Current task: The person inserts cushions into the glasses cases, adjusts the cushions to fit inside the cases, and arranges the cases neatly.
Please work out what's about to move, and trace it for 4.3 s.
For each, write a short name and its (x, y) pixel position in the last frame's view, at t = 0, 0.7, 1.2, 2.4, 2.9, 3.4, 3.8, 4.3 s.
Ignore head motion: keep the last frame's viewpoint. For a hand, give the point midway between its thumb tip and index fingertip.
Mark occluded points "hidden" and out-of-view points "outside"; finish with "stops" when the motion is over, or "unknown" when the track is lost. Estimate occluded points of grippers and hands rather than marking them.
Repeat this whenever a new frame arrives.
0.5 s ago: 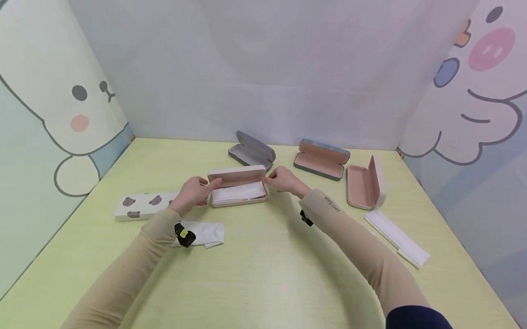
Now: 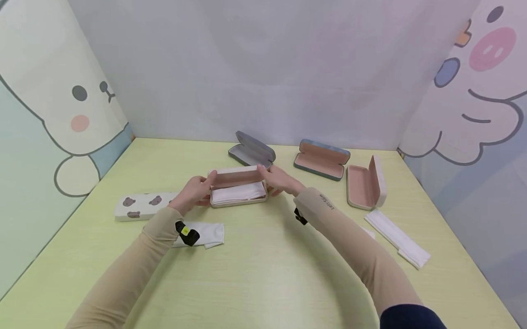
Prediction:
left hand: (209, 177) (211, 178) (210, 180) (211, 184) (211, 185) stops
right hand: (260, 170) (258, 172) (257, 174) (256, 181) (255, 181) (257, 183) (258, 184) (259, 187)

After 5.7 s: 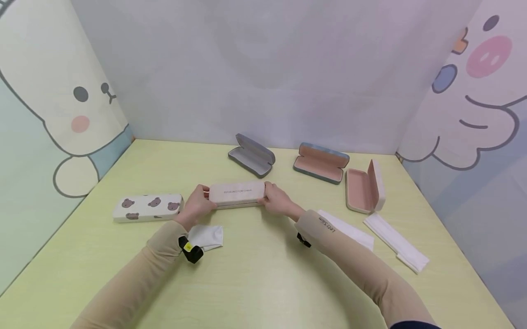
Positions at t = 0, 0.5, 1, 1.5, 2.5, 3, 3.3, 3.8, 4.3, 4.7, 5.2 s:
cream glasses case with lettering: (237, 195) (236, 198) (226, 194) (207, 187) (182, 181) (169, 178) stops
left hand: (209, 201) (210, 200) (202, 186) (185, 178) (160, 178) unknown
right hand: (260, 194) (259, 195) (250, 193) (230, 186) (204, 185) (218, 171) (239, 160) (270, 158) (271, 159) (271, 159) (278, 161)

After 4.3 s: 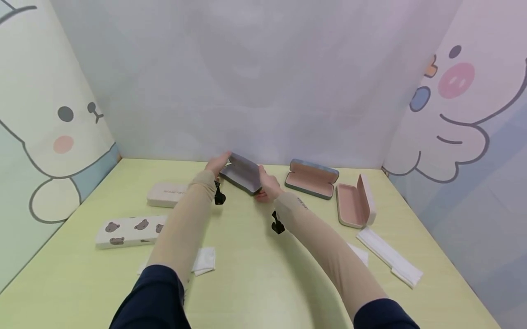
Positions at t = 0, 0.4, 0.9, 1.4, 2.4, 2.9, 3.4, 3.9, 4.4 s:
gray glasses case: (242, 174) (244, 173) (248, 178) (257, 186) (259, 196) (260, 197) (261, 196) (265, 195) (265, 195)
left hand: (222, 155) (225, 158) (231, 162) (234, 175) (235, 189) (236, 191) (236, 191) (231, 187) (210, 181)
right hand: (263, 174) (263, 174) (270, 176) (276, 183) (280, 191) (281, 192) (281, 192) (287, 189) (286, 167)

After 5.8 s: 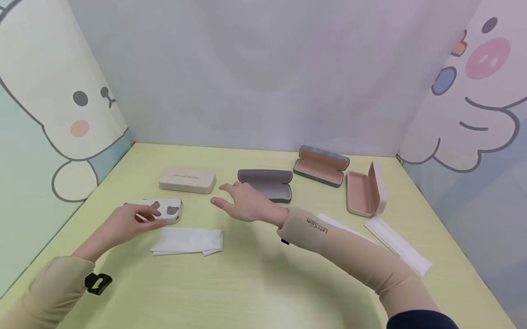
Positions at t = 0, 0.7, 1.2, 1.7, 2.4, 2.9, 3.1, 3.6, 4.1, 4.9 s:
white folded cloth cushion: (188, 241) (188, 241) (185, 239) (186, 240) (196, 230) (219, 209) (231, 200) (253, 189) (259, 187) (262, 187)
left hand: (159, 224) (161, 237) (161, 239) (162, 242) (172, 230) (196, 209) (208, 201) (227, 191) (235, 187) (240, 185)
right hand: (214, 195) (214, 237) (215, 241) (216, 240) (226, 228) (248, 205) (258, 197) (279, 186) (283, 184) (287, 186)

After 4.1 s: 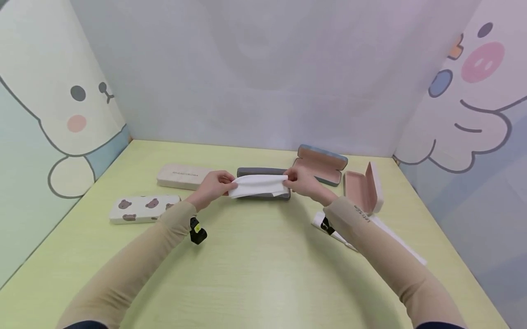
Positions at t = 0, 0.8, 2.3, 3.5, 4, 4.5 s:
left hand: (235, 185) (240, 183) (239, 184) (241, 176) (242, 179) (240, 180)

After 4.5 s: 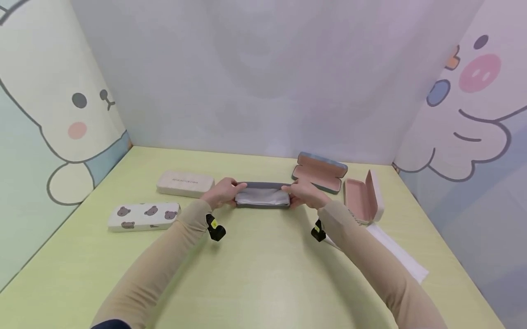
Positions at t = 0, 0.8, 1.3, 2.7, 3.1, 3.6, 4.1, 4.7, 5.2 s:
gray glasses case: (263, 195) (263, 195) (263, 195) (263, 196) (257, 199) (239, 203) (220, 207) (208, 213) (206, 214)
left hand: (240, 187) (240, 188) (239, 189) (240, 196) (233, 204) (215, 214) (198, 223) (184, 233) (182, 236)
right hand: (285, 187) (284, 194) (284, 196) (283, 203) (276, 205) (260, 202) (242, 202) (228, 205) (227, 205)

